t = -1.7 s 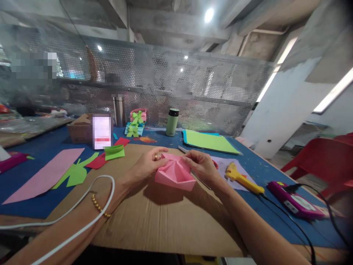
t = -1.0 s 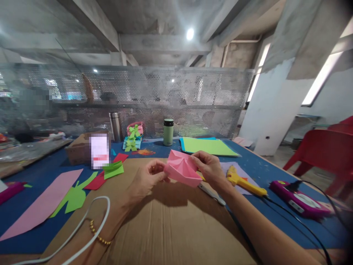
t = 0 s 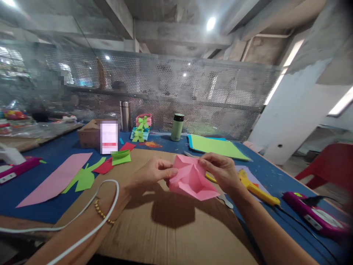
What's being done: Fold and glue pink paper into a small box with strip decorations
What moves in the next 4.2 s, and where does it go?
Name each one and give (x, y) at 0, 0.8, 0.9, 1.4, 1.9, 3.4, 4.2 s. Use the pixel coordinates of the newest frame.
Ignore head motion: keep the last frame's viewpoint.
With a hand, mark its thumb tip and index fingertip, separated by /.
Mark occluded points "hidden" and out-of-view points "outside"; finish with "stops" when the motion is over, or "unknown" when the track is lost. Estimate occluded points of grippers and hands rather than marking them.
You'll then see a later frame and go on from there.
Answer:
folded pink paper box: (191, 179) (184, 190) (183, 187) (173, 166) (174, 168) (175, 169) (177, 168)
left hand: (181, 171)/(179, 180) (179, 169)/(174, 179) (177, 168)/(175, 178) (167, 155)/(170, 159) (169, 157)/(172, 162) (172, 170)/(177, 168) (174, 179)/(177, 179)
right hand: (199, 161)/(200, 165) (188, 170)/(189, 176) (189, 168)/(188, 173) (177, 184)/(177, 179) (174, 187)/(175, 192) (178, 181)/(173, 185) (179, 180)/(173, 180)

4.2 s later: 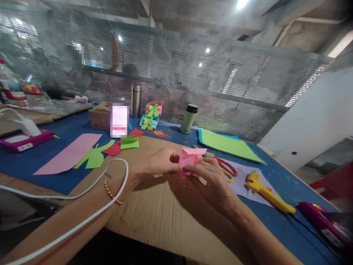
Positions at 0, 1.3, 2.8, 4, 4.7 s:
folded pink paper box: (189, 160) (195, 161) (195, 149) (192, 148) (192, 151)
left hand: (186, 171)/(188, 172) (187, 172)/(187, 172) (188, 158)/(184, 153) (188, 158)/(185, 151) (190, 165)/(186, 158)
right hand: (189, 173)/(184, 172) (190, 170)/(190, 162) (208, 161)/(204, 153) (213, 168)/(215, 163) (211, 168)/(214, 158)

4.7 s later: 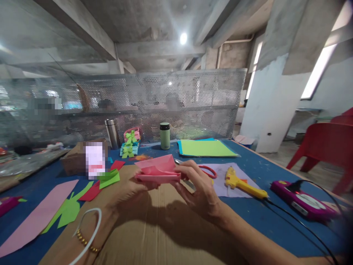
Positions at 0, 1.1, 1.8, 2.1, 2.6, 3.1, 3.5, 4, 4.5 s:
folded pink paper box: (158, 171) (161, 176) (161, 182) (162, 184) (164, 183) (164, 184) (161, 184) stops
left hand: (159, 184)/(157, 178) (160, 177)/(163, 175) (162, 181)/(166, 176) (163, 180)/(167, 176) (164, 181)/(168, 177) (163, 180)/(167, 174) (161, 179)/(163, 174) stops
right hand: (176, 181)/(173, 172) (169, 176)/(167, 178) (172, 177)/(165, 175) (173, 176)/(167, 175) (169, 178)/(172, 172) (171, 171)/(174, 177) (170, 175)/(169, 179) (167, 177)/(169, 177) (166, 179)/(167, 177)

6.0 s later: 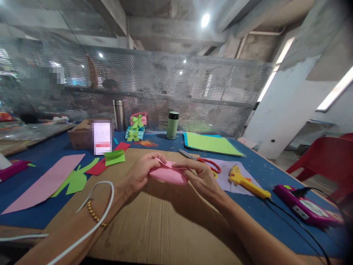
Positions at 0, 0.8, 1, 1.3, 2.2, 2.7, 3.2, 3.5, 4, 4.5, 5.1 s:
folded pink paper box: (168, 173) (171, 173) (172, 174) (171, 174) (171, 180) (171, 178) (171, 182) (172, 180) (172, 177) (173, 182) (173, 183)
left hand: (161, 167)/(164, 164) (168, 165)/(172, 159) (169, 166)/(172, 160) (168, 167)/(172, 161) (172, 168)/(171, 175) (167, 165)/(166, 170) (170, 170)/(169, 177) (169, 169)/(169, 176) (168, 166)/(169, 173) (171, 171)/(168, 179) (171, 170)/(168, 179)
right hand: (184, 172)/(171, 168) (181, 162)/(182, 174) (179, 166)/(182, 176) (180, 165)/(183, 175) (173, 171)/(175, 180) (177, 170)/(177, 178) (175, 173)/(176, 181) (175, 168)/(179, 179) (176, 167)/(184, 177) (172, 169)/(179, 180) (173, 169)/(180, 179)

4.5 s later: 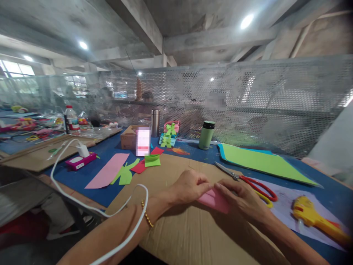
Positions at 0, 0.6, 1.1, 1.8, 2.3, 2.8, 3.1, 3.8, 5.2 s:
folded pink paper box: (213, 199) (213, 200) (214, 193) (214, 191) (213, 195) (214, 191) (214, 190) (214, 195) (208, 192)
left hand: (211, 186)/(207, 194) (212, 185)/(207, 194) (209, 181)/(209, 187) (207, 179)/(202, 184) (211, 183)/(198, 189) (209, 178)/(202, 185) (208, 177)/(199, 183) (213, 183)/(204, 190) (211, 181)/(206, 188)
right hand: (213, 184)/(219, 199) (214, 185)/(220, 198) (218, 182)/(221, 194) (221, 182)/(223, 194) (218, 185)/(222, 198) (222, 182)/(224, 193) (221, 182)/(225, 194) stops

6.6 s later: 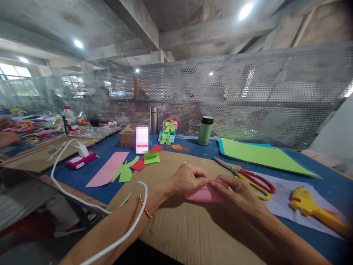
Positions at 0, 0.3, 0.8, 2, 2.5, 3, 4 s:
folded pink paper box: (205, 194) (204, 194) (206, 193) (211, 183) (211, 182) (211, 185) (208, 194)
left hand: (208, 181)/(208, 187) (209, 181)/(210, 186) (210, 179)/(207, 185) (205, 172)/(204, 177) (204, 172)/(199, 177) (207, 175)/(202, 182) (212, 183)/(202, 188)
right hand: (210, 181)/(218, 196) (208, 182)/(217, 196) (210, 181)/(219, 193) (217, 176)/(220, 186) (218, 175)/(220, 185) (217, 177)/(221, 188) (213, 179)/(226, 194)

